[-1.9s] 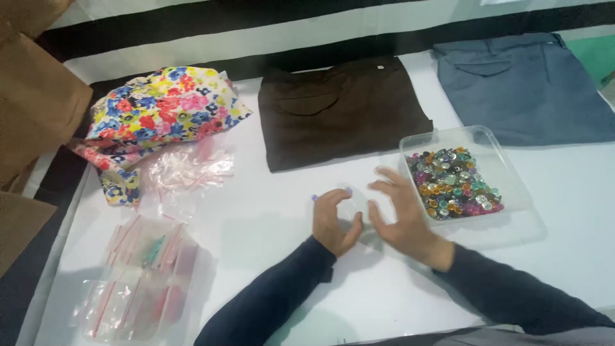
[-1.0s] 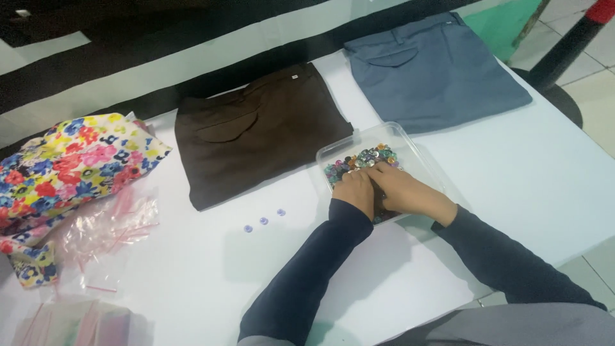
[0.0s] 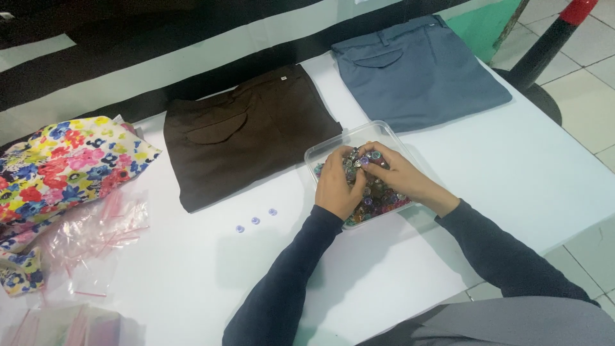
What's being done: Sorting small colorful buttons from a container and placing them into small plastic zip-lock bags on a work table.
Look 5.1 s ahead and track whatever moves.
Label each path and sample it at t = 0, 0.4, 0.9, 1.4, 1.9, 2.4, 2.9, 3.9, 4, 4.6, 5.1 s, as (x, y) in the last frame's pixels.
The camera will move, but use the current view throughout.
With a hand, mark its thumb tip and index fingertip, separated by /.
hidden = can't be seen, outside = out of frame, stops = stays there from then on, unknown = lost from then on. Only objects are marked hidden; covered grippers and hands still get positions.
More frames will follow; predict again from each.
small purple button: (364, 161) (359, 165) (346, 161) (278, 191) (218, 233) (220, 238) (229, 232) stops
left hand: (360, 170)/(351, 149) (359, 163)/(353, 161) (348, 162)/(338, 163) (279, 196)/(274, 186) (221, 236)/(217, 229) (226, 242)/(226, 237) (230, 236)/(225, 225) (246, 243)/(237, 230) (256, 243)/(249, 231) (337, 200)/(333, 191) (362, 197)/(352, 181)
right hand: (366, 164)/(356, 155) (361, 170)/(352, 160) (351, 161)/(347, 157) (279, 192)/(275, 189) (227, 228)/(219, 221) (233, 235)/(237, 223) (237, 233)/(240, 225) (242, 238)/(234, 213) (246, 241)/(233, 216) (348, 195)/(341, 175) (366, 212)/(350, 173)

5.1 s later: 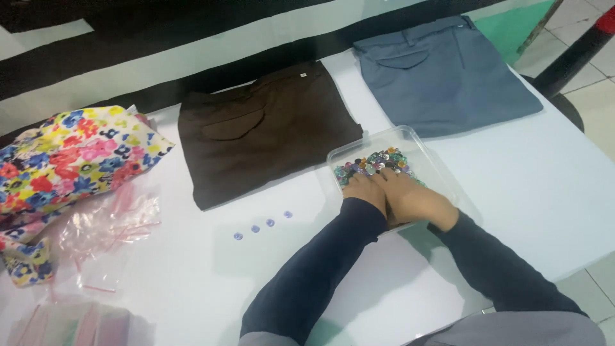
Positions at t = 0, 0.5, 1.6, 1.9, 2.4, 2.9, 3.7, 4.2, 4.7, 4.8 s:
small purple button: hidden hidden hidden hidden hidden (378, 167) (373, 164) (278, 203) (226, 239) (227, 241)
left hand: (378, 207)/(369, 189) (369, 190)/(367, 182) (367, 182)/(372, 154) (367, 180)/(370, 170) (379, 175)/(379, 168) (378, 171)/(379, 167) (369, 165)/(371, 161) (275, 204)/(278, 200) (233, 239)/(232, 237) (234, 245)/(232, 239)
right hand: (383, 224)/(367, 181) (391, 197)/(375, 173) (379, 178)/(367, 160) (382, 177)/(372, 161) (383, 176)/(373, 163) (381, 177)/(373, 167) (377, 169)/(366, 152) (284, 218)/(279, 203) (241, 250)/(242, 228) (238, 250)/(238, 228)

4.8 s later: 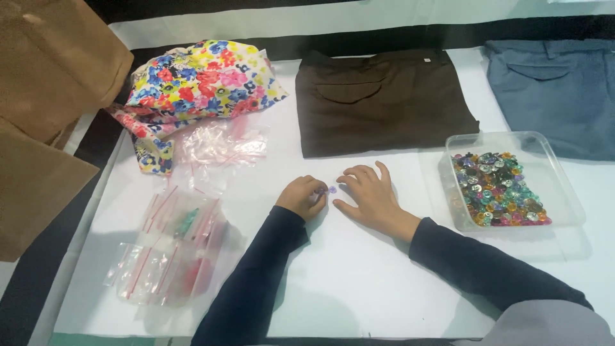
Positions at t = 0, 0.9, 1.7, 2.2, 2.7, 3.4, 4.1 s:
left hand: (327, 197)/(326, 191) (324, 197)/(323, 186) (327, 196)/(324, 187) (335, 193)/(332, 185) (331, 197)/(327, 183) (319, 194)/(320, 181) (476, 214)/(477, 208)
right hand: (335, 200)/(339, 182) (334, 194)/(337, 184) (350, 191)/(353, 183) (364, 192)/(366, 185) (366, 189)/(371, 178) (385, 188)/(386, 174) (497, 199)/(494, 156)

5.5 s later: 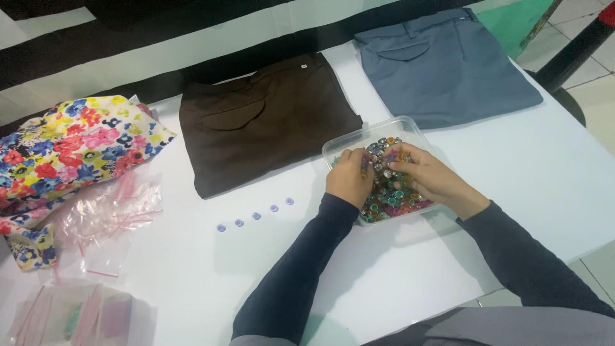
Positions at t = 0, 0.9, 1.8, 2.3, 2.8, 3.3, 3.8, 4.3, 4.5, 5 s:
small purple button: hidden (376, 159) (299, 220) (297, 221) (298, 215) stops
left hand: (369, 167)/(367, 157) (376, 168)/(377, 156) (297, 226)/(299, 218) (293, 227)/(292, 220) (297, 220)/(295, 214) (293, 221)/(288, 214) (347, 229)/(345, 219) (366, 199)/(366, 178) (363, 193)/(364, 184) (371, 178)/(371, 170)
right hand: (391, 164)/(382, 155) (379, 160)/(374, 159) (296, 224)/(298, 221) (294, 221)/(299, 217) (294, 221)/(298, 214) (295, 222)/(299, 208) (355, 201)/(350, 194) (381, 193)/(366, 166) (376, 188)/(376, 162) (393, 163)/(384, 152)

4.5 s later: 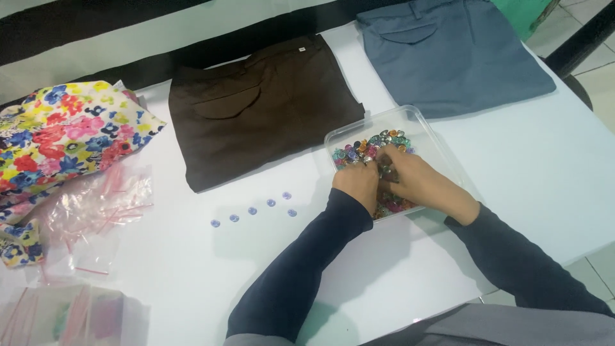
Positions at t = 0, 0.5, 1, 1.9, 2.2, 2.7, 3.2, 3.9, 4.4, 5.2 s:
small purple button: hidden hidden hidden (380, 158) (362, 163) (270, 221) (272, 216) stops
left hand: (364, 190)/(365, 180) (372, 174)/(373, 165) (377, 181)/(379, 172) (376, 165)/(376, 152) (360, 171)/(359, 161) (271, 231)/(272, 220) (273, 221)/(274, 213) stops
right hand: (377, 185)/(378, 157) (396, 158)/(387, 146) (396, 159)/(390, 150) (385, 155)/(382, 145) (365, 167)/(361, 162) (280, 226)/(275, 209) (286, 219)/(285, 211) (288, 216)/(284, 205) stops

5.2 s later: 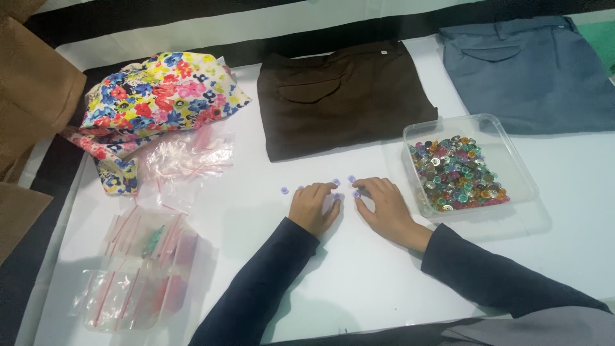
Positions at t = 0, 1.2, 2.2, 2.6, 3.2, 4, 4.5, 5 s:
small purple button: hidden hidden hidden hidden hidden (446, 147) (344, 184) (328, 197)
left hand: (340, 200)/(339, 190) (347, 205)/(340, 188) (444, 191)/(434, 153) (436, 179)/(432, 169) (449, 164)/(449, 150) (449, 154)/(446, 137) (341, 191)/(339, 181) (328, 201)/(333, 190)
right hand: (356, 199)/(352, 187) (365, 203)/(359, 190) (457, 172)/(449, 149) (459, 164)/(453, 153) (469, 153)/(460, 142) (449, 148)/(446, 145) (361, 193)/(347, 181) (346, 202)/(348, 188)

